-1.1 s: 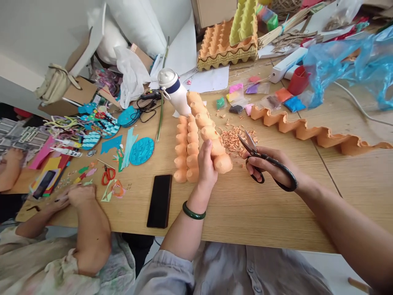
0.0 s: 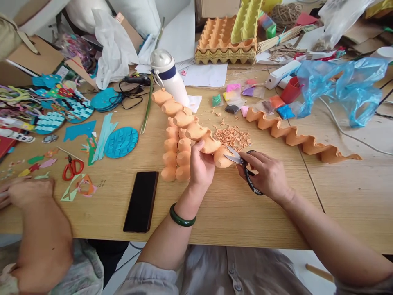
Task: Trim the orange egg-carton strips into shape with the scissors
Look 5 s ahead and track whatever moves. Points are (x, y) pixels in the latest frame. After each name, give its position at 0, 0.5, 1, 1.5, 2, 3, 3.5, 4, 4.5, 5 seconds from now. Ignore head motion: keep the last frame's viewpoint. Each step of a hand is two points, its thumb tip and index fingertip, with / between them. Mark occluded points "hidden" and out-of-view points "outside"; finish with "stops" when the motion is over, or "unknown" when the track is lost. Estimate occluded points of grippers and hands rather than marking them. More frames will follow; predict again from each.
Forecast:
orange egg-carton strip: (193, 128) (192, 133) (192, 132) (193, 131) (190, 135) (195, 136) (195, 135) (199, 130) (215, 133) (203, 131)
black-handled scissors: (244, 163) (240, 167) (240, 165) (241, 167) (246, 161) (240, 166) (244, 163) (248, 155) (250, 153) (254, 153)
left hand: (202, 139)/(204, 130) (198, 141)/(204, 131) (198, 141)/(203, 131) (201, 141)/(206, 133) (194, 141)/(199, 130) (199, 141)/(200, 131) (201, 141)/(203, 130) (208, 142)/(213, 135) (227, 147)/(235, 146) (213, 141)/(217, 141)
right hand: (239, 162)/(238, 156) (237, 166)/(236, 162) (234, 167)/(237, 164) (235, 167)/(239, 169) (237, 164)/(240, 158) (235, 166)/(238, 162) (236, 163)/(240, 161) (247, 158)/(249, 151) (250, 158)/(244, 152) (247, 155)/(250, 147)

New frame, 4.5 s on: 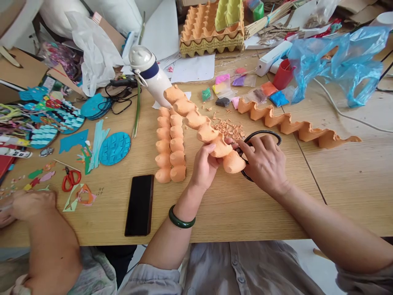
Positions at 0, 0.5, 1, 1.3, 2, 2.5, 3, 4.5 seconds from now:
orange egg-carton strip: (203, 129) (191, 127) (190, 125) (192, 125) (195, 125) (194, 124) (195, 125) (199, 124)
black-handled scissors: (244, 146) (248, 145) (245, 156) (241, 157) stops
left hand: (217, 142)/(226, 140) (203, 137)/(207, 137) (214, 141)/(212, 136) (218, 142)/(216, 135) (218, 141)/(218, 138) (218, 140)/(219, 138) (216, 141)/(216, 138) (221, 142)/(218, 137)
right hand: (244, 151)/(238, 145) (240, 148)/(244, 140) (230, 160)/(242, 151) (226, 167)/(241, 154) (230, 163)/(242, 162) (224, 164)/(241, 160) (224, 167)/(241, 160) (226, 162)/(243, 162)

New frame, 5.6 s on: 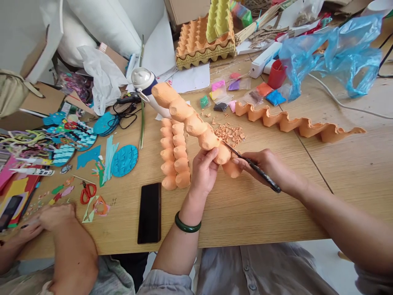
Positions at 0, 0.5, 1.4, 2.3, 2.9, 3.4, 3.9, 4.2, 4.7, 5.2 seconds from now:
orange egg-carton strip: (200, 131) (198, 136) (202, 133) (206, 146) (203, 142) (202, 135) (203, 143) (201, 142) (204, 140) (205, 138)
black-handled scissors: (249, 162) (245, 160) (247, 166) (243, 165) (245, 164) (246, 164) (249, 150) (245, 156) (248, 161) (247, 168)
left hand: (218, 146)/(216, 142) (208, 147)/(210, 139) (214, 152)/(211, 149) (210, 150)/(214, 141) (213, 150)/(217, 141) (218, 149)/(213, 143) (212, 148)/(215, 141) (212, 149)/(213, 138) (215, 153)/(215, 145) (216, 153)/(214, 147)
right hand: (232, 160)/(249, 173) (230, 166)/(245, 171) (229, 167)/(251, 174) (233, 169)/(239, 169) (231, 174)/(242, 174) (228, 169)/(246, 176) (235, 144)/(238, 160) (236, 149)/(236, 166) (233, 169)/(250, 175) (234, 174)/(249, 181)

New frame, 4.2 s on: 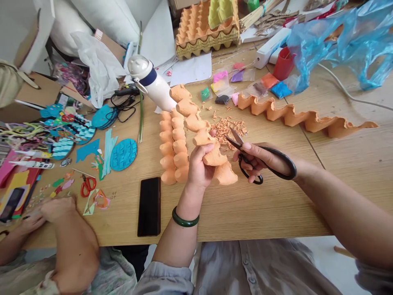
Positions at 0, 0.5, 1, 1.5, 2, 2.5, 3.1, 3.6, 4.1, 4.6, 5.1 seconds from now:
orange egg-carton strip: (202, 136) (205, 133) (206, 131) (205, 138) (204, 139) (206, 132) (203, 134) (192, 133) (198, 139) (198, 139) (193, 133)
black-handled scissors: (248, 151) (251, 156) (250, 163) (249, 162) (242, 162) (246, 156) (244, 156) (241, 157) (238, 156) (236, 162) (249, 156)
left hand: (213, 143)/(215, 132) (216, 147)/(216, 139) (217, 147)/(215, 141) (212, 146)/(217, 128) (211, 144)/(213, 131) (220, 147)/(216, 139) (216, 145)/(216, 138) (210, 141)/(207, 137) (210, 140)/(211, 139) (210, 140)/(210, 141) (213, 140)/(208, 137)
right hand: (239, 143)/(238, 161) (234, 164)/(252, 170) (235, 169)/(251, 176) (234, 167)/(251, 175) (231, 160)/(243, 169) (226, 154)/(237, 167) (229, 153)/(240, 167) (232, 164)/(235, 157) (238, 158)/(230, 151) (238, 161)/(233, 160) (239, 149)/(242, 167)

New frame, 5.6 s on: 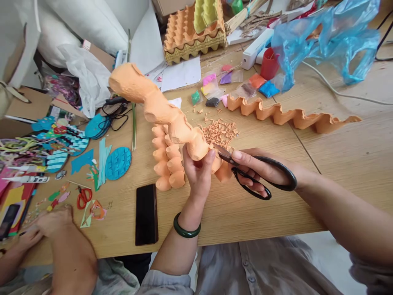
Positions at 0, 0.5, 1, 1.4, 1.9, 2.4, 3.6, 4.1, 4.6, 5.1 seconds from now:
orange egg-carton strip: (186, 134) (188, 136) (193, 135) (200, 141) (204, 142) (202, 144) (199, 139) (191, 138) (184, 138) (193, 139)
black-handled scissors: (239, 164) (239, 163) (240, 154) (233, 149) (232, 149) (232, 149) (241, 147) (230, 161) (233, 159) (235, 160)
left hand: (212, 149)/(201, 140) (214, 150)/(202, 142) (207, 143)/(204, 136) (194, 139)/(210, 136) (197, 140)/(216, 138) (199, 138)/(217, 139) (197, 139)/(208, 136) unknown
right hand: (226, 154)/(244, 177) (219, 156)/(234, 176) (223, 150)/(234, 165) (232, 153)/(229, 146) (227, 154)/(225, 144) (226, 153)/(229, 146) (225, 153)/(231, 148) (226, 163)/(226, 160) (225, 160)/(231, 166) (225, 153)/(233, 172)

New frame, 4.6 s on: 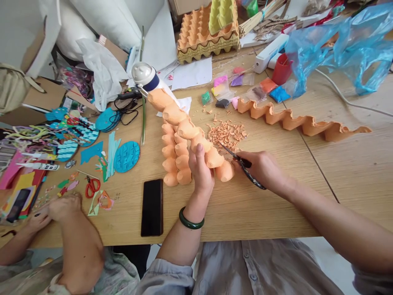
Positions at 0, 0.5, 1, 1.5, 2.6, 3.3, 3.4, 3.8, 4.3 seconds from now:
orange egg-carton strip: (195, 137) (204, 139) (213, 142) (209, 144) (214, 146) (206, 136) (207, 136) (210, 136) (208, 143)
black-handled scissors: (241, 161) (244, 162) (247, 160) (242, 155) (242, 155) (251, 164) stops
left hand: (196, 142)/(201, 135) (199, 143)/(215, 141) (208, 142)/(223, 142) (201, 141)/(219, 141) (207, 145)/(225, 141) (206, 141)/(214, 138) (208, 141)/(216, 139) (210, 140)/(217, 141) (204, 138)/(220, 139)
right hand: (233, 161)/(238, 167) (237, 155)/(241, 173) (234, 165)/(245, 170) (239, 161)/(232, 153) (233, 156)/(237, 156) (239, 168)/(245, 174) (240, 169)/(245, 174) (243, 170)/(257, 175) (239, 168)/(244, 175)

